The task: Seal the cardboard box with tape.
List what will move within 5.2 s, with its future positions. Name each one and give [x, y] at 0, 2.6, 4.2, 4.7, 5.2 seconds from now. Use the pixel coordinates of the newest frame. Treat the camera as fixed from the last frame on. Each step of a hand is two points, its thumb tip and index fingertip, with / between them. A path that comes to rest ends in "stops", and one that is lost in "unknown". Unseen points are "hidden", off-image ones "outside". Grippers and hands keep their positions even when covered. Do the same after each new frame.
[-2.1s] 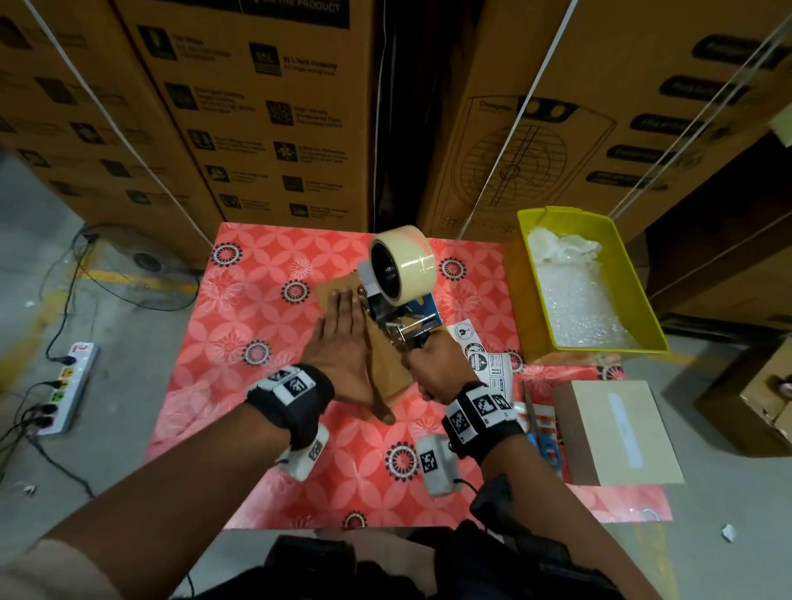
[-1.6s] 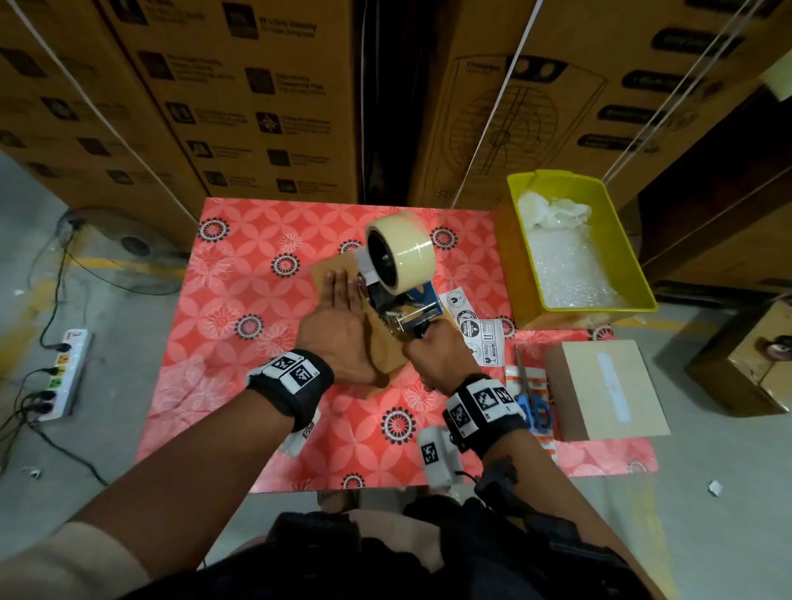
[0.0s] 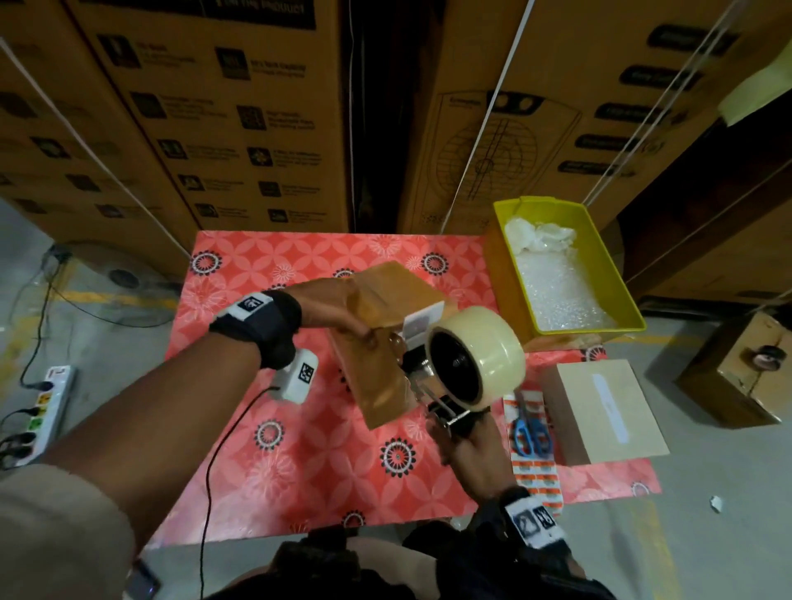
brown cardboard box: [386, 334] hidden [366, 342] [372, 328] [378, 314]
handheld tape dispenser: [460, 369] hidden [401, 330] [429, 361] [453, 389]

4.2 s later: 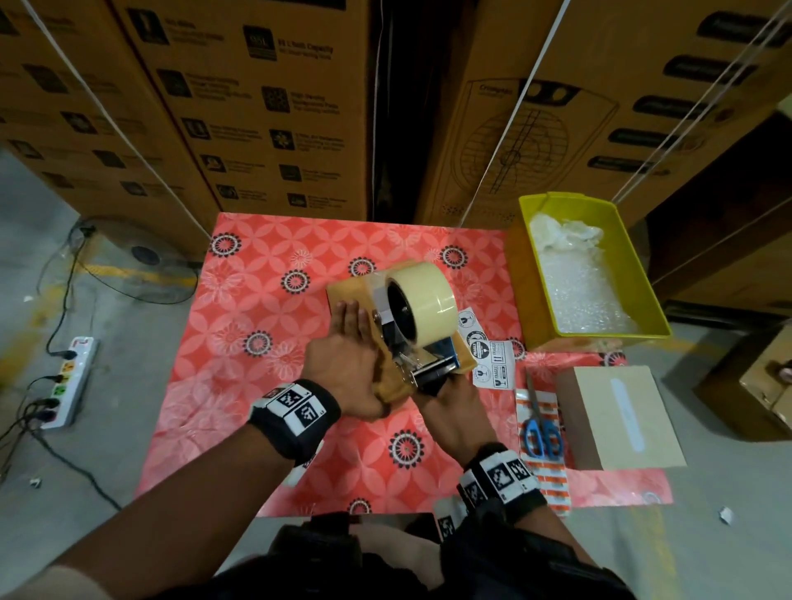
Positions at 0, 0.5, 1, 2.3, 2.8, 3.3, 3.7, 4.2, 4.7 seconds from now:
brown cardboard box: [381, 334] [388, 320] [395, 306] [377, 324] [403, 325] [410, 326] [368, 301] [368, 281] [368, 298]
handheld tape dispenser: [418, 324] [444, 357] [466, 386] [424, 294] [477, 367] [489, 411] [425, 257] [384, 202] [376, 213]

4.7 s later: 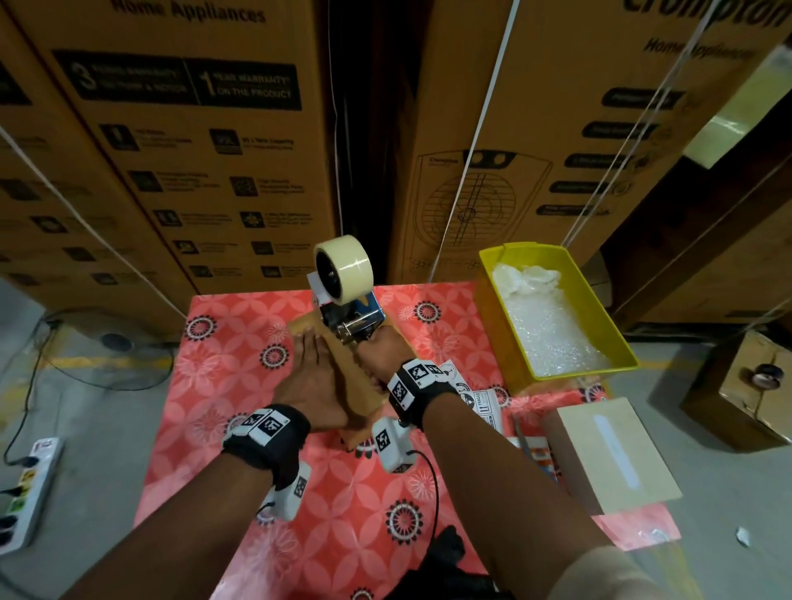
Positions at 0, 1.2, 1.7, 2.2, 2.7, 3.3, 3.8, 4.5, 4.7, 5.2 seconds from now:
brown cardboard box: [346, 369] [370, 418] [365, 401] [387, 406] [394, 407] [363, 418] [351, 420] [355, 421] [357, 422] [352, 426]
handheld tape dispenser: [345, 287] [386, 350] [424, 412] [474, 518] [463, 492] [514, 479] [466, 340] [459, 296] [459, 298] [459, 307]
left hand: [371, 422]/[312, 335] [404, 474]/[334, 367] [404, 477]/[333, 367] [409, 478]/[332, 369] [400, 415]/[382, 332] [373, 422]/[328, 361] [354, 428]/[296, 378] [355, 430]/[298, 380] [355, 429]/[298, 379] [355, 430]/[292, 387]
right hand: [355, 343]/[358, 352] [404, 425]/[408, 439] [436, 506]/[430, 509] outside/[462, 582] [466, 582]/[450, 557] [495, 558]/[508, 566] [453, 371]/[459, 376] [448, 328]/[452, 338] [465, 338]/[460, 331] [428, 437]/[445, 391]

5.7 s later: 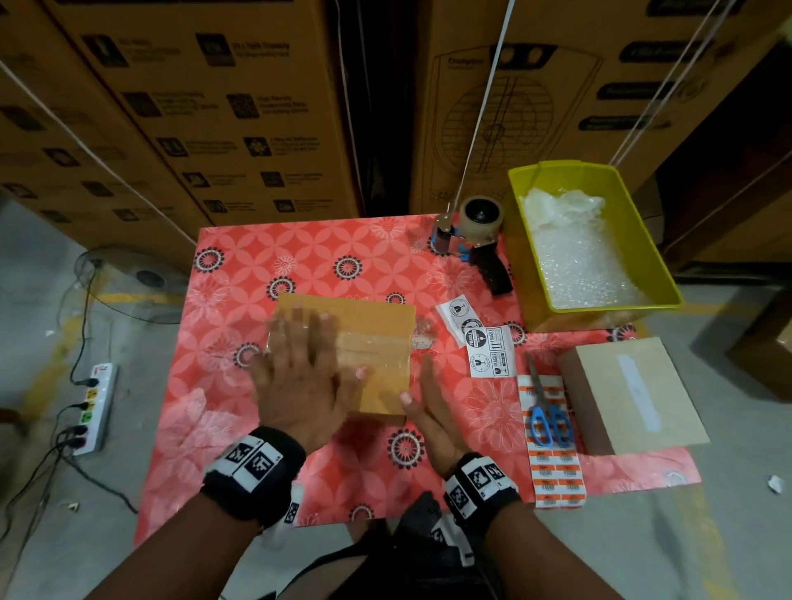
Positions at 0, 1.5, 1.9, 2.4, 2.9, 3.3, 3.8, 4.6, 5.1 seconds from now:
brown cardboard box: [349, 355] [340, 363] [341, 365] [349, 370] [349, 370] [344, 395] [346, 395] [348, 372] [338, 375]
left hand: [362, 365]/[327, 313] [294, 314]/[295, 348] [298, 330]/[290, 341] [305, 321]/[308, 342] [310, 330]/[303, 334] [309, 430]/[301, 377] [318, 418]/[304, 379] [327, 448]/[300, 382] [284, 393]/[277, 363]
right hand: [400, 390]/[427, 348] [380, 378]/[412, 340] [375, 390]/[400, 344] [392, 329]/[398, 322] [389, 340]/[390, 331] [390, 422]/[409, 350] [388, 414]/[411, 355] [382, 407]/[413, 358] [367, 418]/[396, 374]

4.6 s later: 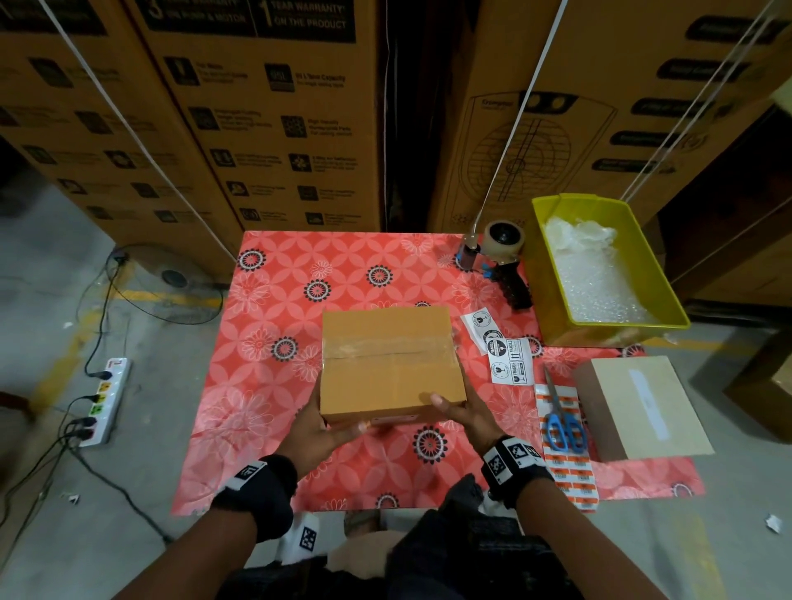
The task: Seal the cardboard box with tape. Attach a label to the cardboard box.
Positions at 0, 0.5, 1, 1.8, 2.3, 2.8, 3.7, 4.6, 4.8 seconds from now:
left hand: [368, 430]/[342, 372] [337, 375]/[325, 351] [338, 372]/[333, 362] [351, 371]/[330, 328] [350, 371]/[331, 331] [359, 428]/[330, 364] [351, 345]/[333, 350] [372, 369]/[375, 341] [373, 372]/[380, 351]
right hand: [424, 393]/[446, 357] [410, 403]/[431, 369] [416, 410]/[430, 376] [434, 376]/[443, 351] [428, 376]/[440, 353] [409, 420]/[441, 366] [443, 347]/[466, 333] [437, 357]/[463, 340] [442, 354]/[463, 340]

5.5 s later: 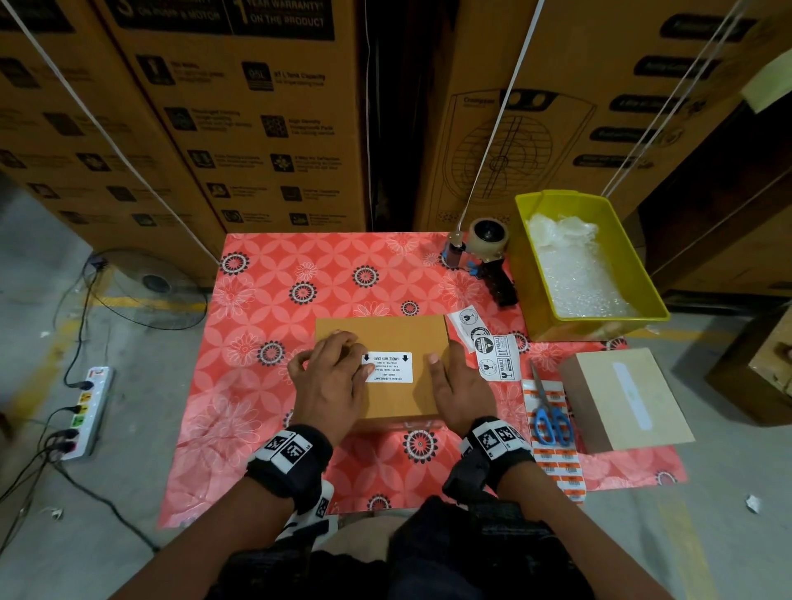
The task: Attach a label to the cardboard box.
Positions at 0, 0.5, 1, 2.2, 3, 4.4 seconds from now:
brown cardboard box: [382, 370] [382, 370] [372, 370] [352, 367] [359, 366] [359, 366]
left hand: [365, 369]/[366, 361] [353, 367]/[344, 343] [412, 384]/[385, 330] [432, 402]/[419, 337] [467, 384]/[474, 364] [496, 345]/[499, 334]
right hand: [431, 353]/[448, 343] [444, 349]/[439, 344] [434, 349]/[422, 341] [502, 361]/[518, 344] [485, 352]/[496, 333] [535, 346]/[527, 357]

